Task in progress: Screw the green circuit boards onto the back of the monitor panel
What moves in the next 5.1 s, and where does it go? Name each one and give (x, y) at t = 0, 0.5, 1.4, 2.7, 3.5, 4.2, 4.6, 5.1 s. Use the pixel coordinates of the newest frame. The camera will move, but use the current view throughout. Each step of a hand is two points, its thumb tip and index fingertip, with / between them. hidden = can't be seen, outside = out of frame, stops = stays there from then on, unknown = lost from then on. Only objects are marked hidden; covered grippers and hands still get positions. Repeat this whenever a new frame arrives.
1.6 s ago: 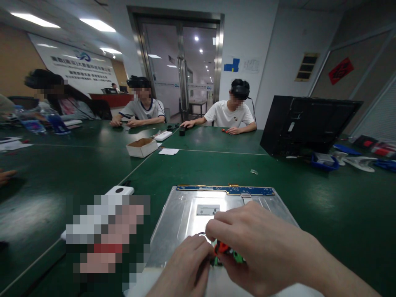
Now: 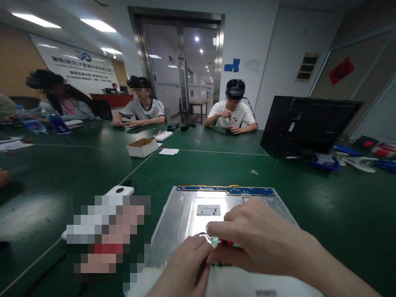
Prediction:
right hand: (214, 253)/(222, 248) (217, 261)/(221, 252) (218, 247)/(222, 245) (223, 254)/(219, 247) (212, 263)/(223, 244) (212, 258)/(222, 244) (227, 258)/(220, 248) (219, 239)/(226, 245)

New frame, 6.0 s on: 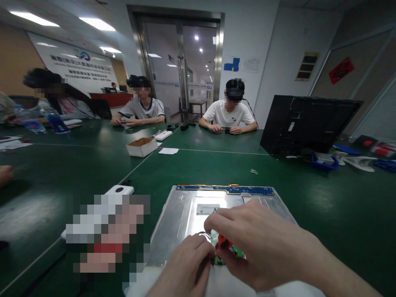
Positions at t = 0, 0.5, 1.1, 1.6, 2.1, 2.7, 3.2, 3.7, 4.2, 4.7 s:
right hand: (223, 254)/(219, 244) (224, 248)/(218, 238) (223, 257)/(220, 246) (223, 252)/(219, 243) (224, 253)/(219, 244) (222, 258)/(221, 247) (220, 248)/(220, 240) (220, 240)/(219, 237) (216, 246)/(221, 237) (224, 250)/(218, 243)

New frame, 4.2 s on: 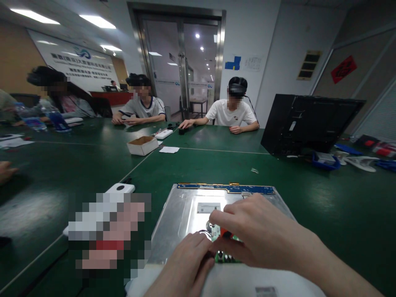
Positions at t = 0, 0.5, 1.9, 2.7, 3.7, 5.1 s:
orange and black screwdriver: (226, 233) (222, 236) (223, 235) (225, 234) (227, 233) (253, 186)
left hand: (208, 259)/(214, 259) (210, 259)/(217, 261) (209, 259)/(216, 262) (209, 258)/(216, 257) (208, 259)/(215, 261) (216, 209)/(214, 208)
right hand: (217, 244)/(221, 235) (225, 248)/(219, 241) (222, 244)/(220, 239) (215, 243)/(219, 233) (223, 236)/(220, 234) (263, 188)/(257, 189)

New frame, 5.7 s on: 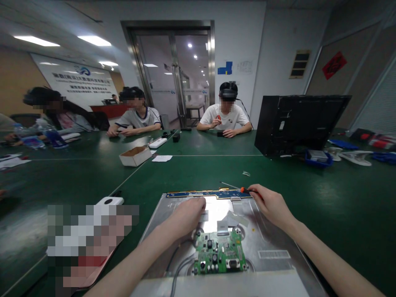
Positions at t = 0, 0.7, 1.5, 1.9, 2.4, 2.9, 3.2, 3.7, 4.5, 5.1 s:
orange and black screwdriver: (243, 190) (243, 188) (256, 189) (255, 179) (247, 207) (244, 209) stops
left hand: (205, 213)/(204, 209) (237, 228)/(238, 231) (239, 232)/(240, 233) (242, 236)/(241, 233) (239, 233)/(241, 233) (237, 232)/(241, 234) (241, 233)/(242, 233) (237, 233)/(242, 234) (236, 231)/(240, 231) (242, 232)/(239, 231)
right hand: (252, 192)/(247, 193) (253, 191)/(248, 192) (251, 188)/(258, 186) (255, 177)/(265, 169) (250, 205)/(251, 184) (246, 206)/(244, 186) (246, 208)/(243, 187) (242, 211)/(241, 190) stops

